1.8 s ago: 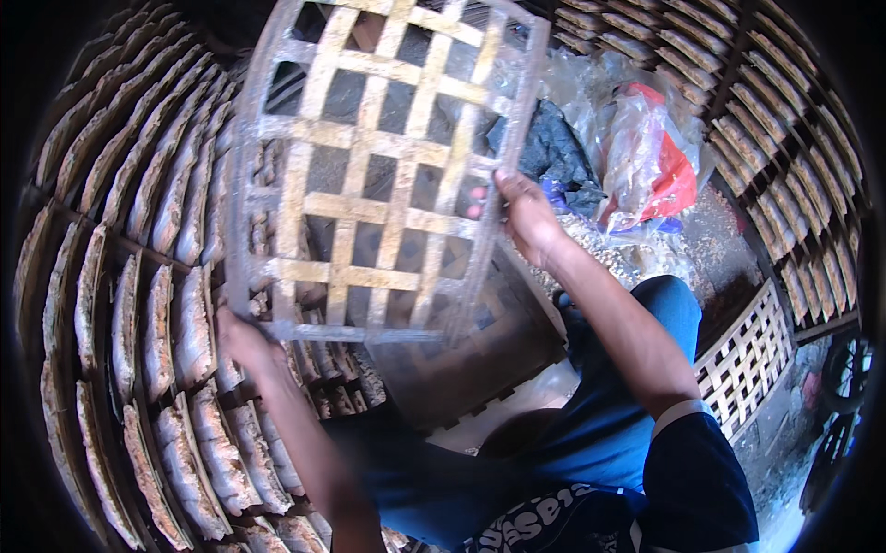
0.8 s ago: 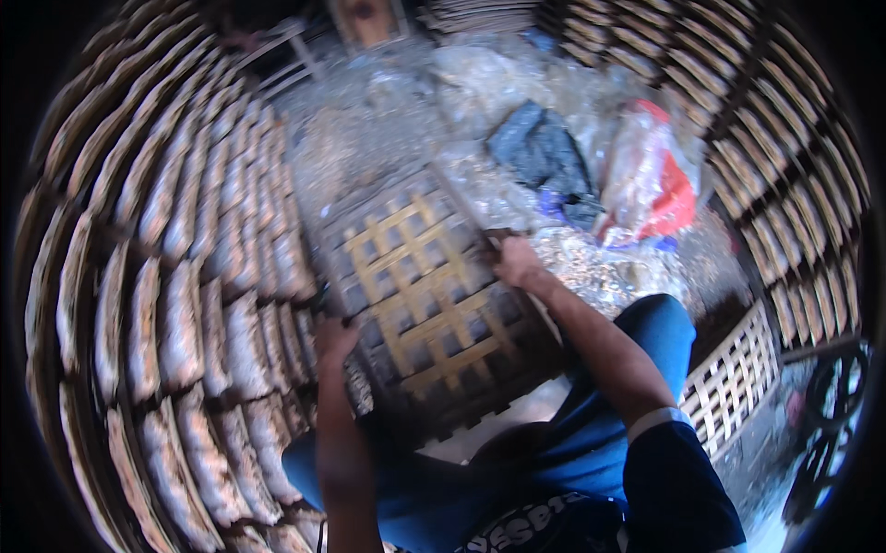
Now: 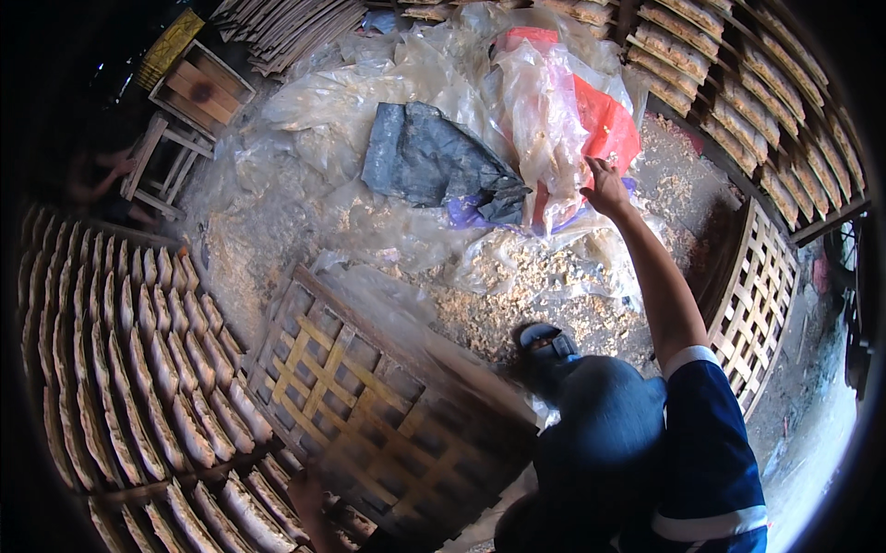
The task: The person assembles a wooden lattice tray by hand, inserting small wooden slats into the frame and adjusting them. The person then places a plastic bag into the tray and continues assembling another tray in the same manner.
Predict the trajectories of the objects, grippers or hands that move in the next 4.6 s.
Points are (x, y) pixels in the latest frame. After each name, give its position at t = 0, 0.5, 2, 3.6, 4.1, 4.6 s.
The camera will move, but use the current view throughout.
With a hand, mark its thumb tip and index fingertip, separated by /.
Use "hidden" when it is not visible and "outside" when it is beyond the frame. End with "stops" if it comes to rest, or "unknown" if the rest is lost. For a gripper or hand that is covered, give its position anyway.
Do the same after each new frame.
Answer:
clear plastic sheet: (543, 131) (540, 133) (679, 198) (682, 231) (680, 218) (683, 200)
left hand: (310, 463)/(314, 473) (283, 430)/(254, 416) (578, 126)/(440, 27) (727, 116)/(720, 95) (724, 89)/(710, 68) (702, 19)/(687, 7)
right hand: (582, 190)/(585, 156) (575, 130)/(575, 125) (767, 101)/(741, 83) (747, 153)/(739, 89) (757, 159)/(751, 146) (771, 218)/(779, 153)

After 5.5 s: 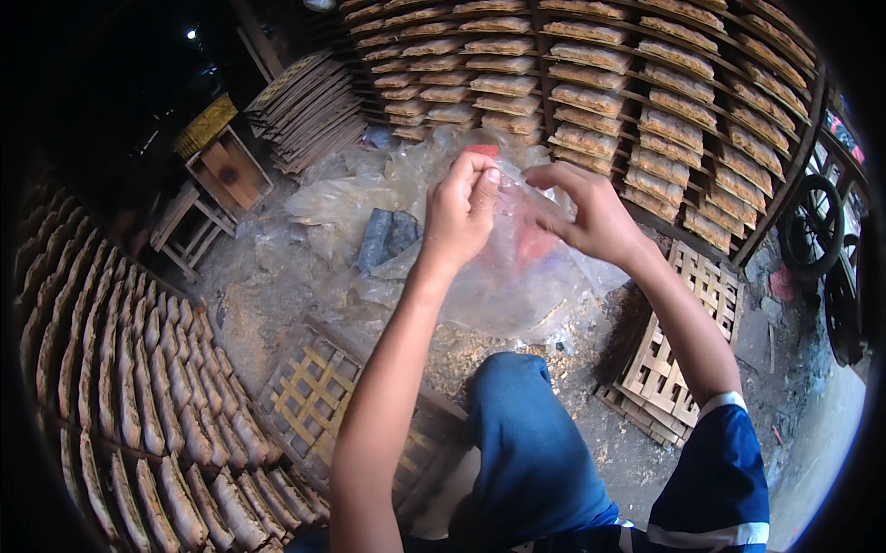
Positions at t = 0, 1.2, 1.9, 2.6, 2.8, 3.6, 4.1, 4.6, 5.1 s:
clear plastic sheet: (526, 263) (561, 204) (505, 265) (501, 242) (498, 250) (511, 219) (585, 181) (527, 188) (340, 299)
left hand: (498, 171)/(496, 171) (472, 233)/(470, 225) (477, 193)/(481, 178) (411, 193)/(408, 164) (448, 171)/(434, 108) (450, 216)/(448, 205) (469, 246)/(459, 239) (348, 217)/(351, 212) (234, 453)/(243, 452)
right hand: (547, 216)/(546, 170) (641, 19)/(625, 6) (526, 201)/(523, 136) (582, 152)/(583, 101) (489, 157)/(465, 97) (494, 106)/(471, 87) (622, 6)/outside (699, 76)/(691, 68) (542, 5)/outside

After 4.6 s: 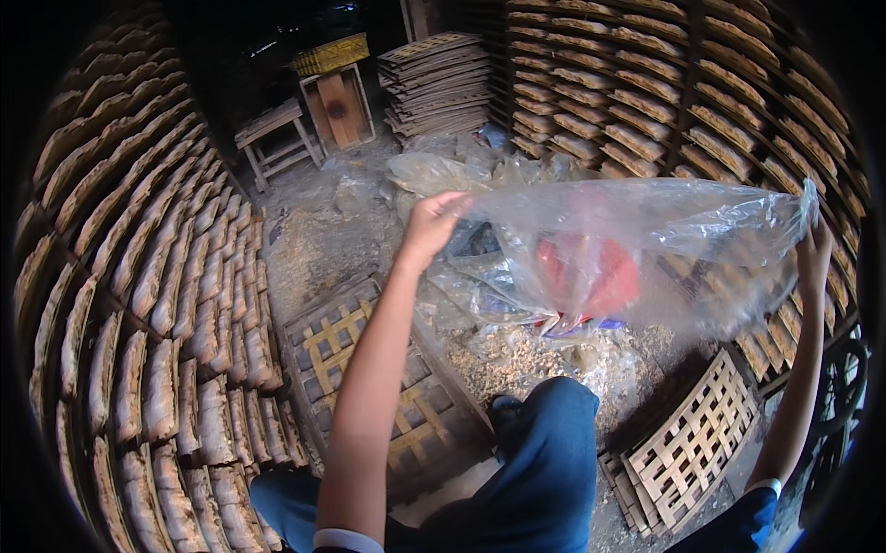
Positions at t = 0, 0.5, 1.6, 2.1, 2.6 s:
clear plastic sheet: (637, 249) (475, 279) (337, 387) (356, 395) (363, 403)
left hand: (466, 202)/(468, 198) (256, 381)/(266, 384) (361, 524)/(359, 545) (346, 503)/(349, 517) (355, 504)/(356, 506)
right hand: (799, 211)/(795, 201) (715, 102)/(713, 88) (277, 296)/(273, 274) (414, 377)/(425, 364) (470, 374)/(476, 373)

